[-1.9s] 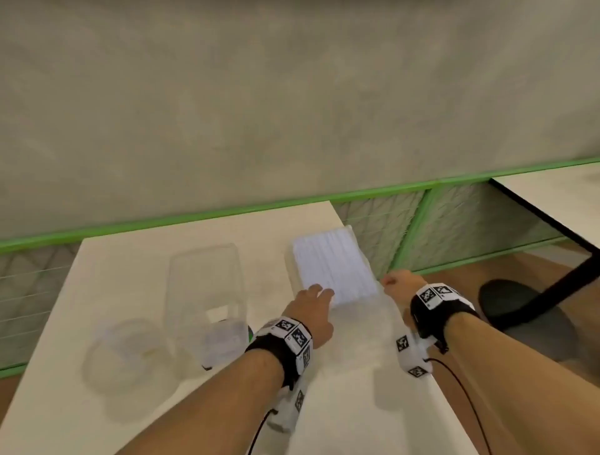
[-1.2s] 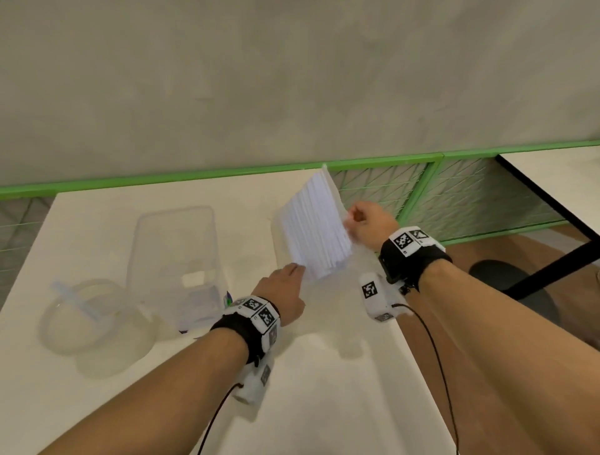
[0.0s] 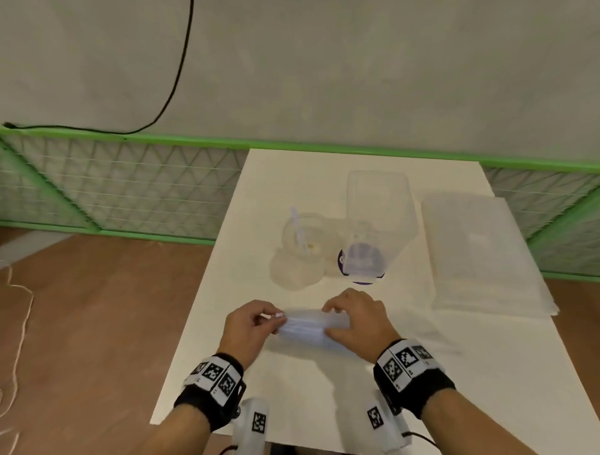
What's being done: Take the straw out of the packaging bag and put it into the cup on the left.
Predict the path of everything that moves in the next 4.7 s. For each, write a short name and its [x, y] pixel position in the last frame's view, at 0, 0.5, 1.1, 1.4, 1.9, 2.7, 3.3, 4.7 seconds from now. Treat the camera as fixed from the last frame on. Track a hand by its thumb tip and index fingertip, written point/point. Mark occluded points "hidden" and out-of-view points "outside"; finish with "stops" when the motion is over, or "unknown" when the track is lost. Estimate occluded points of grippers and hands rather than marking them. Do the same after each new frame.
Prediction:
clear plastic bag of straws: [312, 329] [308, 327] [310, 311] [319, 317] [327, 319] [326, 319] [328, 310] [340, 299]
left hand: [281, 322]/[281, 319] [275, 309]/[278, 310] [247, 284]/[246, 284] [277, 294]/[273, 292] [274, 315]/[281, 310] [272, 321]/[283, 279] [276, 312]/[277, 274] [267, 327]/[285, 265]
right hand: [326, 329]/[323, 312] [291, 306]/[295, 313] [425, 295]/[427, 297] [393, 301]/[388, 308] [390, 320]/[386, 287] [385, 339]/[370, 290] [390, 307]/[378, 277] [419, 320]/[392, 271]

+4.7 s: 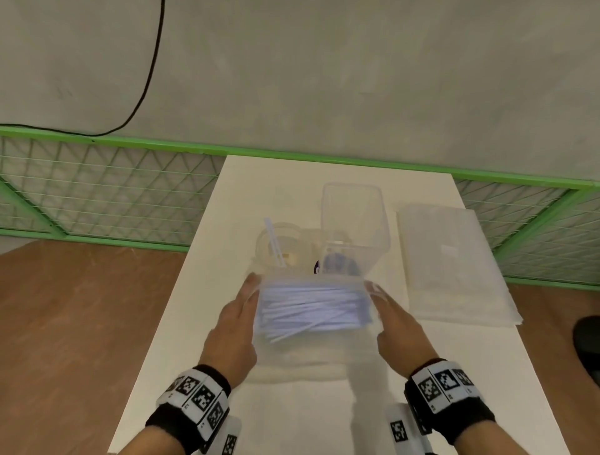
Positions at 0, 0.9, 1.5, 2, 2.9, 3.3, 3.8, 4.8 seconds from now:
clear plastic bag of straws: [313, 313] [318, 326] [312, 337] [316, 333] [316, 337] [317, 337] [318, 340] [306, 335]
bunch of pale blue straws: hidden hidden hidden hidden hidden hidden [320, 378] [336, 355]
left hand: [238, 344]/[257, 280] [247, 355]/[261, 292] [254, 360]/[264, 306] [253, 368]/[267, 309] [251, 378]/[264, 316] [252, 377]/[265, 316] [255, 374]/[266, 314] [252, 360]/[258, 300]
right hand: [391, 334]/[365, 284] [385, 351]/[367, 293] [381, 370]/[359, 339] [312, 402]/[291, 373] [310, 389]/[301, 376] [307, 367]/[303, 363] [302, 373]/[301, 365] [314, 359]/[327, 373]

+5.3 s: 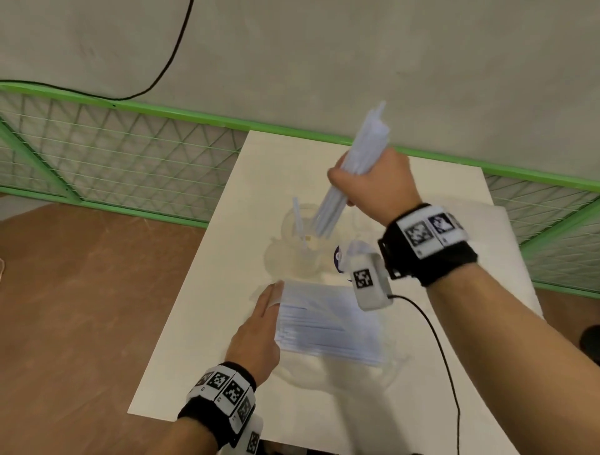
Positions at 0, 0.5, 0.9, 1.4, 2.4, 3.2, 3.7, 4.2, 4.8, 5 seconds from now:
bunch of pale blue straws: [352, 174] [299, 226] [299, 226] [299, 226] [299, 226] [299, 226] [299, 226] hidden hidden hidden
bunch of pale blue straws: hidden hidden hidden hidden [331, 363] [353, 352] [368, 178] hidden hidden hidden
left hand: [266, 342]/[279, 282] [267, 345]/[278, 282] [274, 351]/[286, 289] [268, 360]/[280, 296] [269, 354]/[278, 289] [270, 352]/[280, 288] [270, 352]/[280, 288] [268, 353]/[280, 289] [270, 357]/[285, 296] [269, 357]/[284, 296]
right hand: [334, 171]/[340, 181] [332, 236]/[317, 230] [332, 373]/[315, 341] [333, 393]/[324, 369] [311, 363]/[316, 346] [336, 355]/[349, 369] [350, 179]/[347, 188] [332, 238]/[320, 230] [333, 385]/[321, 361] [331, 362]/[321, 353]

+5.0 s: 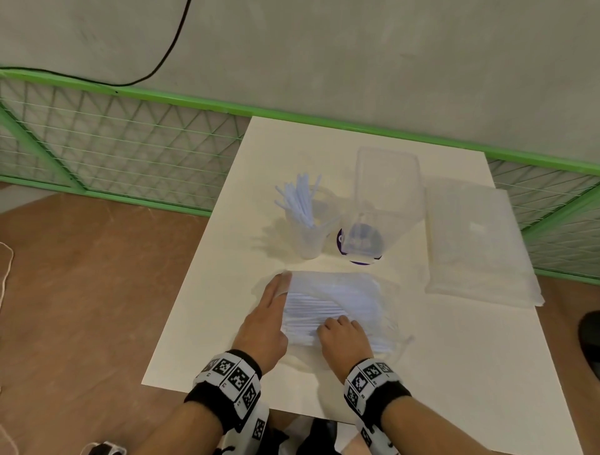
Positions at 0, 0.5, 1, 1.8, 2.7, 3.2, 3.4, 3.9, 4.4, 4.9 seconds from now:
bunch of pale blue straws: hidden hidden [331, 347] [359, 271] hidden hidden hidden hidden hidden hidden
right hand: [334, 338]/[324, 330] [332, 340]/[325, 334] [321, 346]/[316, 330] [339, 267]/[344, 277] [339, 205]/[321, 199] [334, 345]/[317, 325] [332, 350]/[321, 335] [329, 331]/[317, 316] [327, 330]/[318, 322] [328, 357]/[316, 331]

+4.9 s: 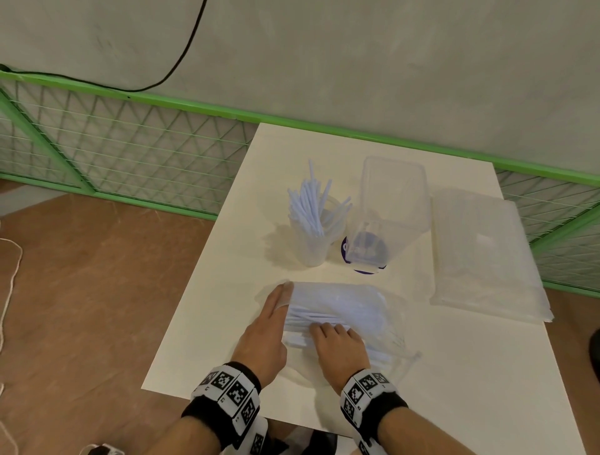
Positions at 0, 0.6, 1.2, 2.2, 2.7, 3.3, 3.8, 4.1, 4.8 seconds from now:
clear plastic bag of straws: [340, 316] [340, 314] [338, 312] [334, 319] [332, 318] [328, 318] [328, 320] [327, 318] [330, 314]
bunch of pale blue straws: [336, 347] [337, 351] [334, 335] [321, 203] hidden hidden hidden hidden hidden
left hand: [272, 342]/[288, 283] [273, 341]/[288, 282] [270, 337]/[287, 279] [270, 327]/[287, 271] [268, 331]/[286, 274] stops
right hand: [329, 367]/[318, 340] [327, 342]/[318, 333] [318, 335]/[339, 348] [316, 186]/[328, 180] [280, 197]/[285, 148] [294, 216]/[320, 179] [283, 211]/[312, 170] [292, 205]/[295, 184] [305, 190]/[307, 189]

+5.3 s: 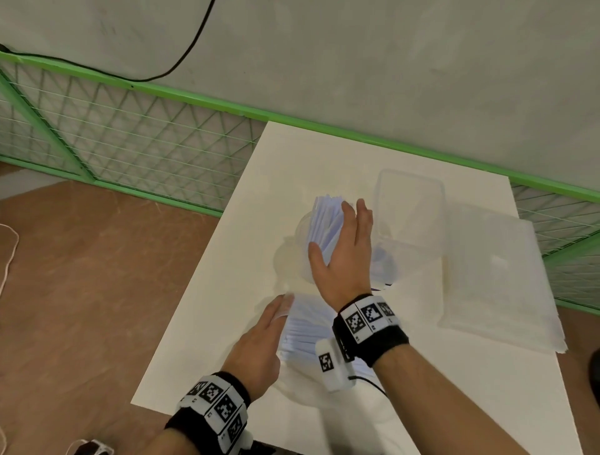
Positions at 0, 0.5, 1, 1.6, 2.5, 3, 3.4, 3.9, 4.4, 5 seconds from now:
clear plastic bag of straws: [317, 334] [333, 342] [334, 341] [336, 342] [341, 343] [340, 342] [340, 341] [334, 335] [335, 340] [327, 342]
bunch of pale blue straws: hidden hidden hidden hidden hidden hidden [331, 373] [351, 359] [404, 247] [331, 237]
left hand: [265, 352]/[290, 293] [265, 352]/[294, 296] [264, 357]/[291, 298] [265, 355]/[293, 297] [266, 364]/[292, 304] [264, 363]/[291, 302] [264, 366]/[291, 304] [263, 362]/[288, 302] [265, 361]/[289, 299] [268, 362]/[289, 298]
right hand: [315, 244]/[344, 206] [301, 211]/[318, 185] [311, 189]/[314, 191] [312, 196]/[311, 191] [335, 405]/[325, 375] [326, 359]/[316, 341] [318, 362]/[314, 348] [325, 351]/[333, 355] [369, 245]/[371, 257] [352, 198]/[353, 175]

